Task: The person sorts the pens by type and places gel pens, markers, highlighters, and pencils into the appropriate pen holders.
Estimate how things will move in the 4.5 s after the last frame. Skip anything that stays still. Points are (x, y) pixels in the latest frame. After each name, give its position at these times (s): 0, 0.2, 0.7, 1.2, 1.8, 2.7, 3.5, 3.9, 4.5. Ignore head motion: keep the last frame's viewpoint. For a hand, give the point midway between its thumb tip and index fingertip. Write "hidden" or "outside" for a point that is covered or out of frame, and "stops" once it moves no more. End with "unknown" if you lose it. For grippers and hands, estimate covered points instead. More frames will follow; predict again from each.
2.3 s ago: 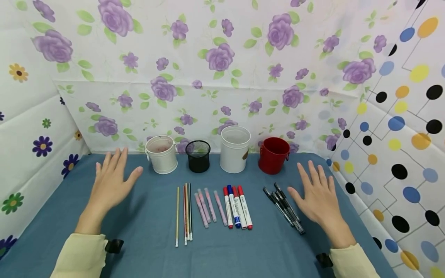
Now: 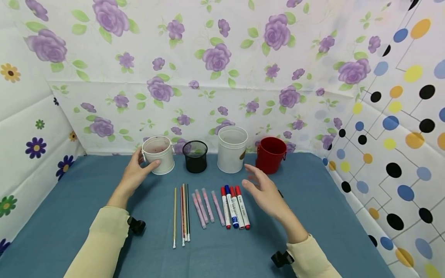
right hand: (240, 171) (235, 172) (231, 173) unknown

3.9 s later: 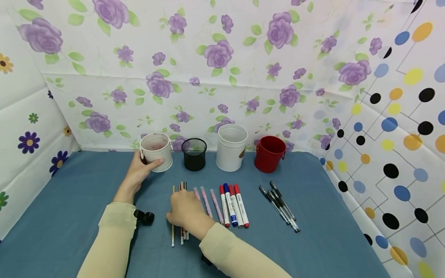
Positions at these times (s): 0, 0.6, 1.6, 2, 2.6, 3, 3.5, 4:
yellow pencil: (173, 216) (166, 214) (168, 196) (171, 176) (176, 143) (176, 127) (168, 120) (164, 123)
right hand: (170, 210) (165, 214) (168, 199) (172, 179) (175, 149) (173, 133) (167, 125) (163, 128)

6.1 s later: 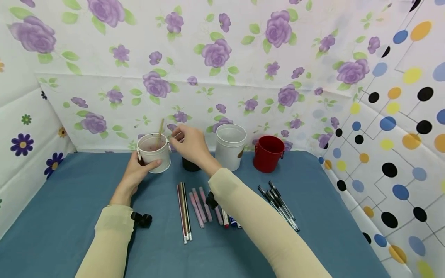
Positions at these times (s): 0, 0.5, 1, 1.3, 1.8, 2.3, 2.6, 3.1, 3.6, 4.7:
red striped pencil: (181, 214) (181, 214) (181, 214) (181, 214) (181, 215) (179, 214) (176, 214) (176, 213) (173, 203) (173, 164)
right hand: (171, 139) (173, 164) (176, 188) (175, 198) (179, 203) (177, 204) (174, 205) (172, 207) (169, 199) (172, 160)

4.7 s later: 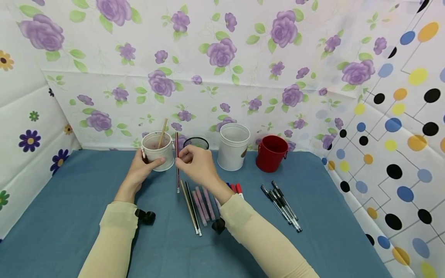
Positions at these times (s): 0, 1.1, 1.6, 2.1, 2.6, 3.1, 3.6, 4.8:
red striped pencil: (177, 162) (171, 116) (169, 119) (165, 126) (165, 130) (167, 137) (163, 137) (163, 137)
right hand: (176, 159) (171, 116) (168, 118) (165, 125) (164, 129) (171, 132) (176, 150) (182, 190)

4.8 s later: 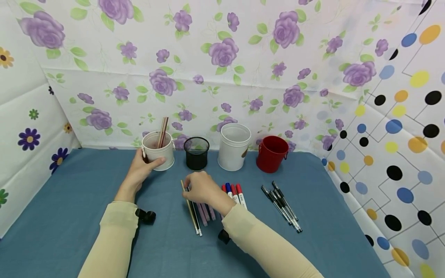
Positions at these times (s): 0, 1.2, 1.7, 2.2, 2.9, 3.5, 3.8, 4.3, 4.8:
yellow pencil: (189, 207) (189, 208) (186, 207) (185, 204) (179, 170) (179, 147) (179, 136) (174, 123) (172, 121)
right hand: (183, 190) (185, 199) (182, 201) (179, 199) (178, 168) (179, 145) (180, 136) (174, 122) (172, 120)

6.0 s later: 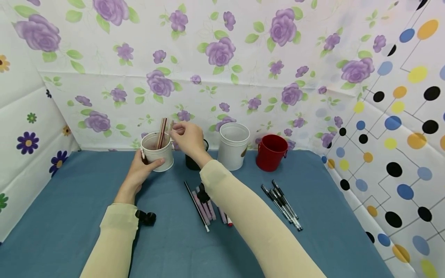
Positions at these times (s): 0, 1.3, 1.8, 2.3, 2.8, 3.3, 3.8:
right hand: (171, 130) (185, 170) (188, 190) (192, 196) (191, 199) (189, 199) (185, 202)

